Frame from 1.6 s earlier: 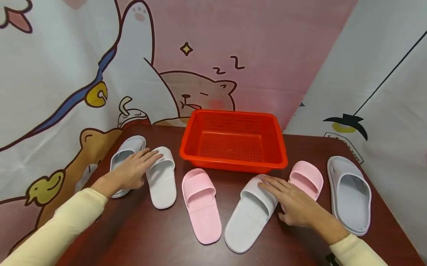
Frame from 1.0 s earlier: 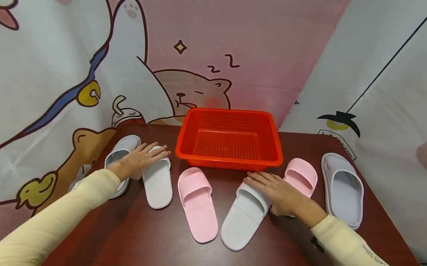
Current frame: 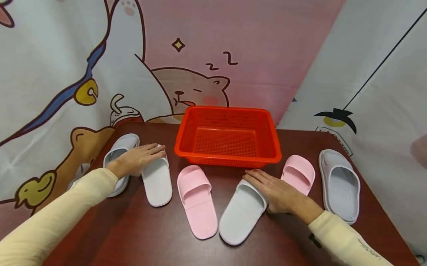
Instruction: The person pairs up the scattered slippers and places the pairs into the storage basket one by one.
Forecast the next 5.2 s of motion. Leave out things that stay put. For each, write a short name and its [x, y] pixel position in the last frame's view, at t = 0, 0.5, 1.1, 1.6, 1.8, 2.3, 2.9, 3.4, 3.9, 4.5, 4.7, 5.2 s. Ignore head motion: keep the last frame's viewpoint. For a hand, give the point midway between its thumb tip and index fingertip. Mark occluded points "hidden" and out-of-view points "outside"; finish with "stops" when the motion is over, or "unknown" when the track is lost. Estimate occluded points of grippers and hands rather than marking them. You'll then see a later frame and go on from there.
white slide slipper: [156, 176] [154, 176] [158, 180] [166, 183] [176, 185] [183, 187] [188, 187] [197, 189] [198, 188] [203, 194] [204, 193] [207, 192]
white slide slipper: [244, 209] [244, 206] [241, 200] [237, 196] [235, 193] [233, 191] [226, 190] stops
left hand: [157, 161] [154, 163] [153, 171] [163, 177] [168, 181] [175, 184] [187, 186] [197, 187] [202, 186] [209, 192] [210, 193] [214, 191]
right hand: [260, 192] [261, 196] [260, 196] [259, 194] [257, 193] [254, 192] [246, 190] [242, 191] [238, 188] [233, 191] stops

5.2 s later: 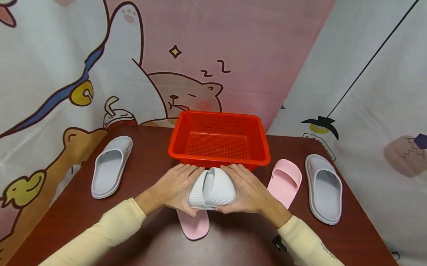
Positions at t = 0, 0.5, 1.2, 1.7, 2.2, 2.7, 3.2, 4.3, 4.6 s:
white slide slipper: [200, 191] [199, 188] [194, 186] [196, 169] [205, 142] [210, 137] [211, 143] [213, 139] [212, 137]
white slide slipper: [217, 188] [217, 185] [217, 182] [220, 165] [226, 137] [229, 134] [227, 141] [229, 138] [228, 137]
left hand: [207, 190] [204, 187] [196, 185] [199, 169] [208, 141] [214, 137] [215, 142] [218, 138] [221, 133]
right hand: [223, 188] [223, 186] [260, 148] [264, 152] unknown

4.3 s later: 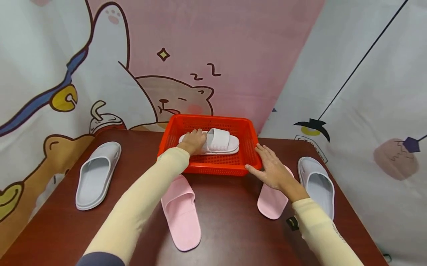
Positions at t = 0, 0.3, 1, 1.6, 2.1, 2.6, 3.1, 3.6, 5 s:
pink slide slipper: [181, 211] [181, 211] [181, 211] [181, 211] [181, 211] [184, 215] [188, 213] [192, 212] [199, 207]
pink slide slipper: [274, 195] [274, 195] [274, 195] [274, 195] [274, 195] [273, 192] [273, 193] [252, 201] [223, 203]
left hand: [210, 142] [212, 137] [212, 157] [192, 189] [177, 202] [179, 196] [183, 196] [185, 201] [199, 201]
right hand: [256, 157] [255, 158] [249, 169] [260, 185] [280, 182] [283, 181] [280, 184] [266, 197] [237, 200]

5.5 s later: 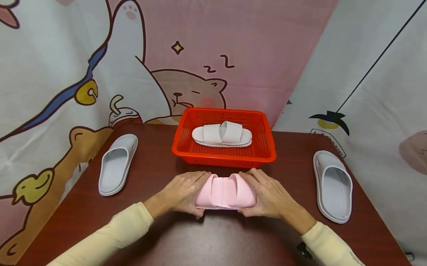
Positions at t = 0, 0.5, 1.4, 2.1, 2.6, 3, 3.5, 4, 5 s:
pink slide slipper: [211, 192] [212, 193] [213, 196] [213, 193] [214, 192] [212, 192] [209, 193] [205, 184] [215, 136]
pink slide slipper: [232, 192] [232, 192] [229, 194] [229, 190] [230, 189] [232, 188] [230, 189] [227, 179] [233, 131]
left hand: [212, 192] [216, 194] [218, 197] [218, 194] [218, 192] [214, 192] [212, 193] [208, 184] [219, 137]
right hand: [243, 192] [241, 192] [236, 193] [233, 190] [234, 190] [250, 166] [274, 150] stops

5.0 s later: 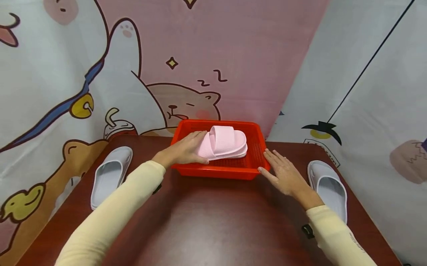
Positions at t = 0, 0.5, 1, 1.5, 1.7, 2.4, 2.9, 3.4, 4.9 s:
pink slide slipper: [209, 146] [211, 153] [211, 158] stops
pink slide slipper: [226, 141] [228, 152] [227, 158] stops
left hand: [213, 147] [216, 152] [218, 157] [218, 159] [216, 158] [210, 147] [192, 153] [143, 149] [118, 169]
right hand: [267, 161] [267, 161] [266, 161] [266, 161] [266, 161] [277, 163] [293, 167] [320, 171] [326, 188]

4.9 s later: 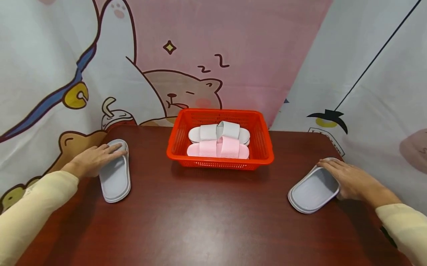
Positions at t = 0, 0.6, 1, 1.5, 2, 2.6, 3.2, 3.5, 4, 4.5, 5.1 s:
gray closed-toe slipper: [115, 171] [117, 169] [122, 173] [135, 177] [150, 185] [166, 189] [176, 195] [180, 198] [189, 195] [195, 196] [193, 197]
gray closed-toe slipper: [318, 186] [316, 183] [311, 183] [303, 188] [292, 190] [281, 191] [270, 194] [266, 195] [256, 195] [240, 195] [236, 193]
left hand: [117, 162] [116, 163] [119, 168] [130, 174] [145, 182] [160, 187] [172, 192] [176, 194] [186, 191] [198, 190] [202, 193]
right hand: [332, 180] [333, 181] [330, 182] [322, 188] [311, 189] [300, 192] [289, 193] [285, 195] [274, 196] [260, 194] [255, 194]

